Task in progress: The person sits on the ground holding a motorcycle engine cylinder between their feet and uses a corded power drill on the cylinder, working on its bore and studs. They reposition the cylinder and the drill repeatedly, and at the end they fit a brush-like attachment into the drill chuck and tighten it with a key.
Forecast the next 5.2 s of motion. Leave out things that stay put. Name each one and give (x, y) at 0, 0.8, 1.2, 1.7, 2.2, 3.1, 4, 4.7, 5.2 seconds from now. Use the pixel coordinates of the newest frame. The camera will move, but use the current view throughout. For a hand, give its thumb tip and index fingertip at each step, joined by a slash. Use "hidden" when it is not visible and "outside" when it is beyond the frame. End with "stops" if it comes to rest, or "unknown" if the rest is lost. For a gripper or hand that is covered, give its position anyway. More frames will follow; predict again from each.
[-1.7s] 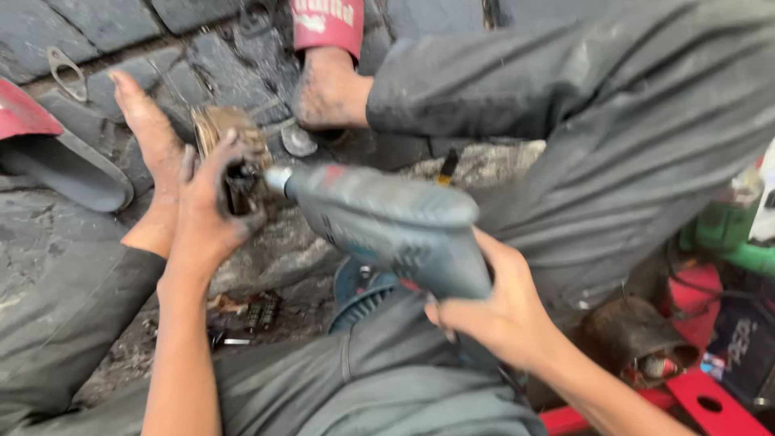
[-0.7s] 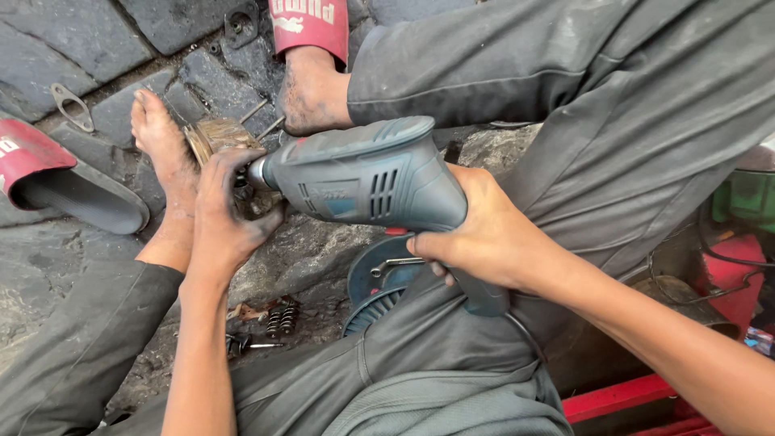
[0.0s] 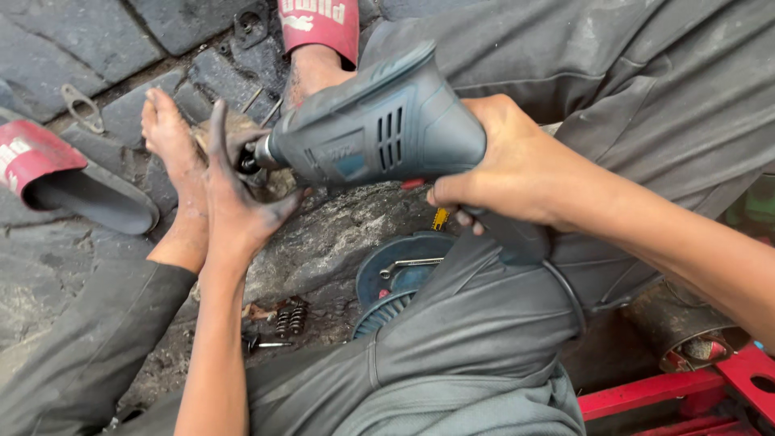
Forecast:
blue-grey corded power drill: (373, 131) (379, 225) (477, 320) (494, 301) (509, 286) (487, 277) (426, 328) (361, 256) (353, 281)
brownish engine cylinder head: (245, 155) (241, 164) (240, 170) (248, 156) (257, 144) (257, 100) (236, 118) stops
left hand: (300, 195)/(218, 105) (277, 217)/(192, 130) (281, 222)/(226, 145) (253, 110)/(200, 62) (248, 23)/(183, 13) (269, 130)/(282, 147) (339, 230)/(386, 230) (312, 177)/(339, 173) (316, 189)/(345, 195)
right hand: (435, 197)/(423, 166) (441, 290)/(430, 184) (526, 354)/(530, 288) (531, 369)/(533, 302) (547, 326)/(552, 290) (530, 363)/(550, 287) (544, 395)/(485, 327) (448, 309)/(380, 253) (430, 351)/(379, 265)

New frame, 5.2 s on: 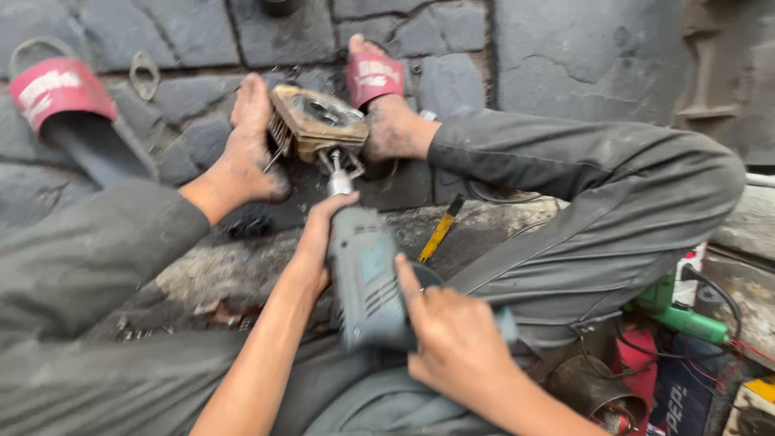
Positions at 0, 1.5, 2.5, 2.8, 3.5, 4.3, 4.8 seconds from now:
blue-grey corded power drill: (367, 276) (356, 251) (348, 221) (355, 241) (336, 253) (401, 242) (392, 156)
left hand: (353, 196)/(369, 210) (326, 201)/(341, 191) (334, 179)/(349, 176) (332, 193)/(352, 193) (320, 192)/(332, 204) (348, 194)/(374, 191) (330, 143)/(355, 138)
right hand: (426, 348)/(407, 256) (419, 286)/(396, 230) (405, 260)/(383, 207) (415, 266)/(378, 220) (385, 282)/(348, 238) (465, 302)/(405, 222) (435, 208)/(400, 120)

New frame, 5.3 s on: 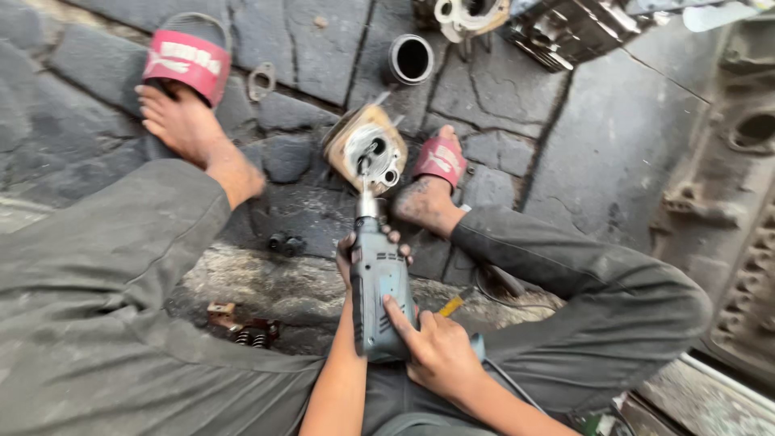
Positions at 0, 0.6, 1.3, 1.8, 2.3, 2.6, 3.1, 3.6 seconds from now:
blue-grey corded power drill: (380, 291) (450, 182) (522, 393) (475, 417) outside outside outside outside
metal chuck key: hidden hidden hidden (488, 406) hidden hidden hidden (389, 288)
left hand: (352, 234)/(389, 226) (398, 170)/(418, 164) (538, 322)/(550, 319) unknown
right hand: (419, 356)/(393, 290) (471, 241)/(476, 180) outside/(554, 427) outside (465, 364)/(476, 380) (464, 381)/(474, 390) (531, 318)/(539, 317) (405, 344)/(392, 304)

